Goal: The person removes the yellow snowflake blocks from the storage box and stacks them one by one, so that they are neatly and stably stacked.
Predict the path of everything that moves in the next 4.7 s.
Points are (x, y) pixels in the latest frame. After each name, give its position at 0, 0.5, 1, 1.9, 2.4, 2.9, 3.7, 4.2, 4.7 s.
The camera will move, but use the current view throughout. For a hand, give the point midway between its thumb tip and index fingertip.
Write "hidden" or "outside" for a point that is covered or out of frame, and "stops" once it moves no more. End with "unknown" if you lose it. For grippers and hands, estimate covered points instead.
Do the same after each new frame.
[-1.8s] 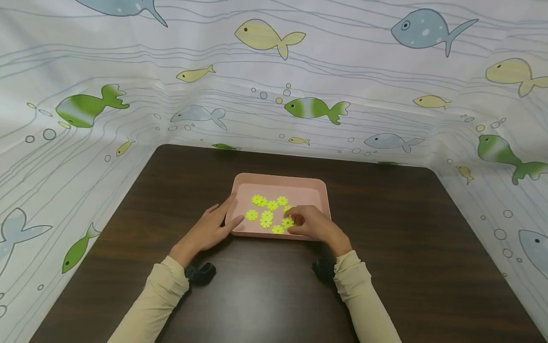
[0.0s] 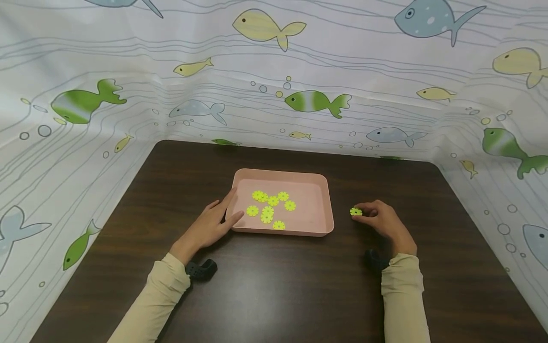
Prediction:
yellow snowflake block: (290, 205) (290, 205) (290, 205) (289, 204) (293, 202) (352, 200) (357, 211) (357, 212) hidden
right hand: (352, 214) (343, 201) (290, 200) (284, 208) (287, 205) (348, 203) (355, 214) (354, 214) (329, 194)

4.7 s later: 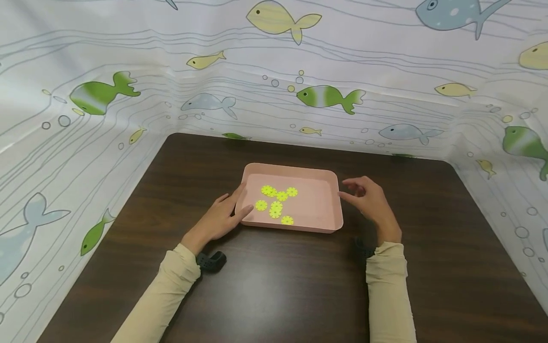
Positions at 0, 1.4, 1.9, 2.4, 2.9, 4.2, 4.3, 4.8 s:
yellow snowflake block: (292, 192) (293, 191) (290, 194) (342, 191) (367, 208) stops
right hand: (338, 190) (288, 195) (286, 198) (340, 195) (366, 212) (363, 209) (362, 204) (294, 195)

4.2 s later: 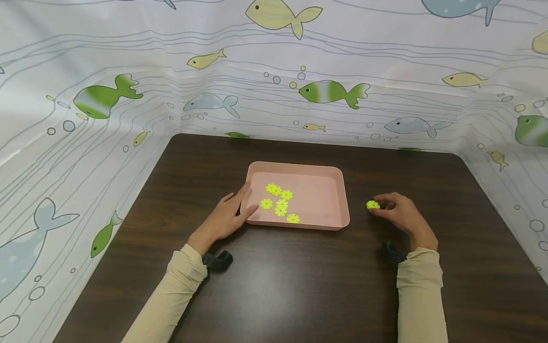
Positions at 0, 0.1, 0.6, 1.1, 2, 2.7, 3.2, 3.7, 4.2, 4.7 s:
yellow snowflake block: (281, 212) (281, 212) (281, 212) (281, 212) (280, 207) (324, 190) (378, 201) (375, 204) stops
right hand: (370, 205) (369, 200) (299, 192) (274, 213) (274, 211) (321, 195) (377, 203) (373, 206) stops

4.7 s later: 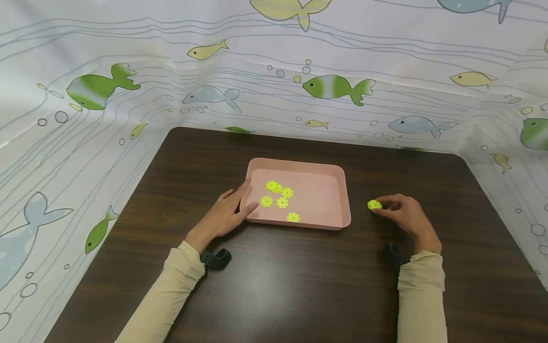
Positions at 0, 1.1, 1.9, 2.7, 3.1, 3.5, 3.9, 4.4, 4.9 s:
yellow snowflake block: (293, 217) (293, 217) (293, 208) (294, 208) (308, 198) (378, 198) (381, 203) (377, 204) (376, 205)
right hand: (374, 207) (287, 215) (288, 212) (288, 212) (305, 202) (376, 201) (380, 206) (376, 207) (374, 202)

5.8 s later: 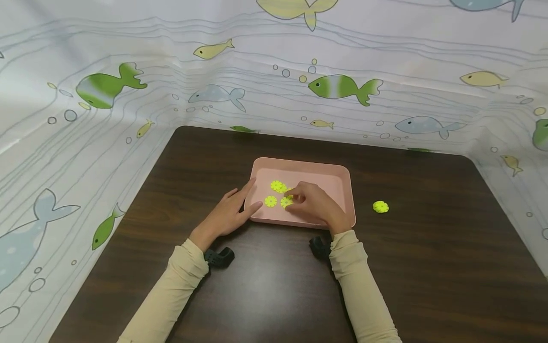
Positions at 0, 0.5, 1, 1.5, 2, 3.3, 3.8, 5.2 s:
yellow snowflake block: (286, 202) (286, 202) (287, 201) (330, 185) (383, 196) (384, 204) (384, 205) hidden
right hand: (281, 204) (280, 204) (282, 203) (327, 189) (381, 199) (384, 208) (384, 208) (335, 187)

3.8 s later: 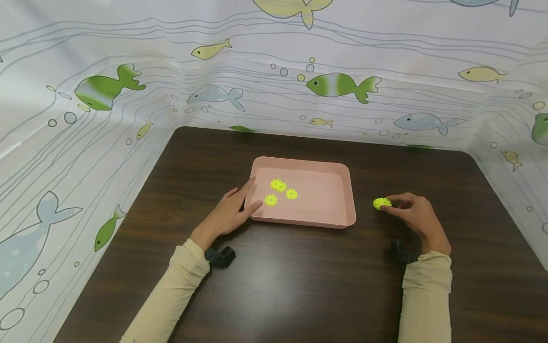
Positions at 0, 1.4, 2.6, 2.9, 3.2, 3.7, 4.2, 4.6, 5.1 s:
yellow snowflake block: (291, 194) (291, 194) (291, 193) (290, 195) (291, 196) (303, 189) (325, 184) (352, 182) (371, 185)
right hand: (384, 205) (335, 185) (285, 197) (285, 197) (285, 198) (297, 193) (322, 188) (349, 184) (369, 186)

